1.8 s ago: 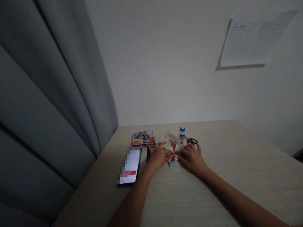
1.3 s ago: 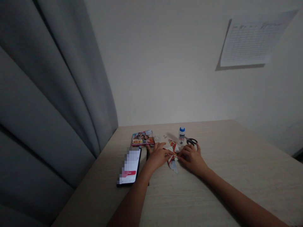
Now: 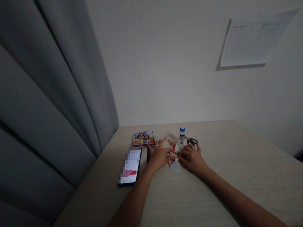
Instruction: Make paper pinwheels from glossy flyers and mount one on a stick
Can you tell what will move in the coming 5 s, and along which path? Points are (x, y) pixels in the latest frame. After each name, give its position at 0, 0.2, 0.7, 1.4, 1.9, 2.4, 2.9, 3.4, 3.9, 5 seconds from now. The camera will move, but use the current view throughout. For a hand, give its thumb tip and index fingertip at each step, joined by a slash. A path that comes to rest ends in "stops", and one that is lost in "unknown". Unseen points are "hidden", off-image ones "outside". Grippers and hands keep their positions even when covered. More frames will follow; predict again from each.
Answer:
left hand: (172, 158)/(174, 152) (172, 157)/(173, 153) (173, 157)/(173, 154) (173, 158)/(174, 157) (172, 159)/(175, 156) (173, 158)/(175, 155) (174, 158)/(175, 155) (172, 157)/(174, 153) (166, 143)/(168, 141) (166, 138)/(167, 139)

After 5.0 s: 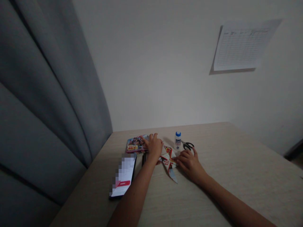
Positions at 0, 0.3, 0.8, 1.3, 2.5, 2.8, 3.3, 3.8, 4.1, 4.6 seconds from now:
left hand: (163, 142)/(163, 144) (162, 141)/(163, 143) (162, 141)/(164, 143) (164, 149)/(165, 152) (168, 154)/(169, 154) (170, 155)/(171, 155) (170, 155)/(171, 154) (170, 155)/(171, 154) (167, 156)/(166, 154) (167, 158)/(166, 155)
right hand: (177, 161)/(173, 159) (177, 160)/(174, 161) (178, 160)/(175, 161) (178, 158)/(175, 158) (175, 155)/(173, 155) (174, 156)/(173, 155) (174, 155)/(173, 155) (175, 155)/(174, 156) (177, 155)/(176, 156) (174, 160)/(174, 160)

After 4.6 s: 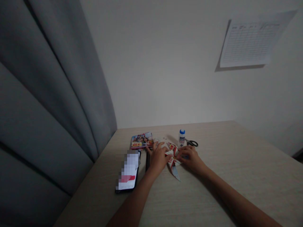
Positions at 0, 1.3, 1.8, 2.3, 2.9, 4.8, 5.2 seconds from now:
right hand: (177, 157)/(177, 157) (177, 157)/(176, 157) (177, 157)/(177, 157) (176, 156)/(179, 148) (177, 156)/(178, 150) unknown

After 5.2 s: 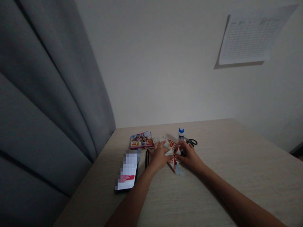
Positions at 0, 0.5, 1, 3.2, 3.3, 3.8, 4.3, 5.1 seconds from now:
left hand: (173, 157)/(171, 155) (172, 156)/(171, 153) (172, 156)/(171, 153) (174, 156)/(172, 154) (174, 156)/(172, 154) (173, 156)/(172, 154) (172, 155)/(171, 154) (171, 158)/(168, 148)
right hand: (176, 156)/(176, 147) (176, 156)/(174, 157) (176, 155)/(175, 156) (176, 156)/(179, 157) (176, 155)/(180, 157) (176, 155)/(177, 155) (176, 154)/(176, 153) (178, 155)/(177, 148)

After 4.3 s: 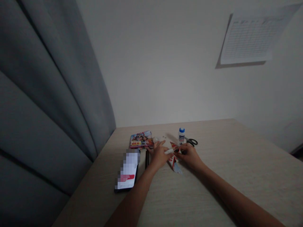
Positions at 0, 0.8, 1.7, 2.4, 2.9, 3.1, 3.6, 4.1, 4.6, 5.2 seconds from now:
thin brown stick: hidden (150, 180) (150, 180) (154, 158) (156, 150) (157, 150) (155, 148) (161, 147) (167, 154) (167, 154)
left hand: (172, 154)/(171, 154) (171, 157)/(168, 148) (151, 164)/(150, 162) (151, 162)/(152, 162) (151, 152)/(153, 153) (152, 153)/(155, 150) (153, 153)/(156, 149) (158, 152)/(161, 149) (163, 157)/(167, 156) (163, 157)/(167, 156)
right hand: (176, 154)/(176, 153) (178, 154)/(177, 148) (181, 151)/(179, 147) (180, 151)/(179, 147) (179, 152)/(178, 148) (178, 154)/(177, 146) (179, 155)/(177, 153) (181, 154)/(180, 153) stops

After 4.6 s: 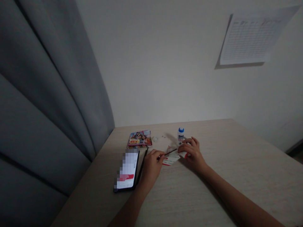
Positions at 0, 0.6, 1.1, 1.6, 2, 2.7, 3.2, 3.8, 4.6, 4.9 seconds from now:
thin brown stick: (167, 154) (167, 154) (167, 154) (164, 154) (161, 158) hidden hidden hidden hidden hidden
left hand: (162, 156)/(166, 155) (163, 156)/(166, 156) (163, 156)/(166, 156) (163, 155)/(166, 152) (163, 159)/(164, 152) (164, 158)/(163, 154) (163, 158)/(162, 151) stops

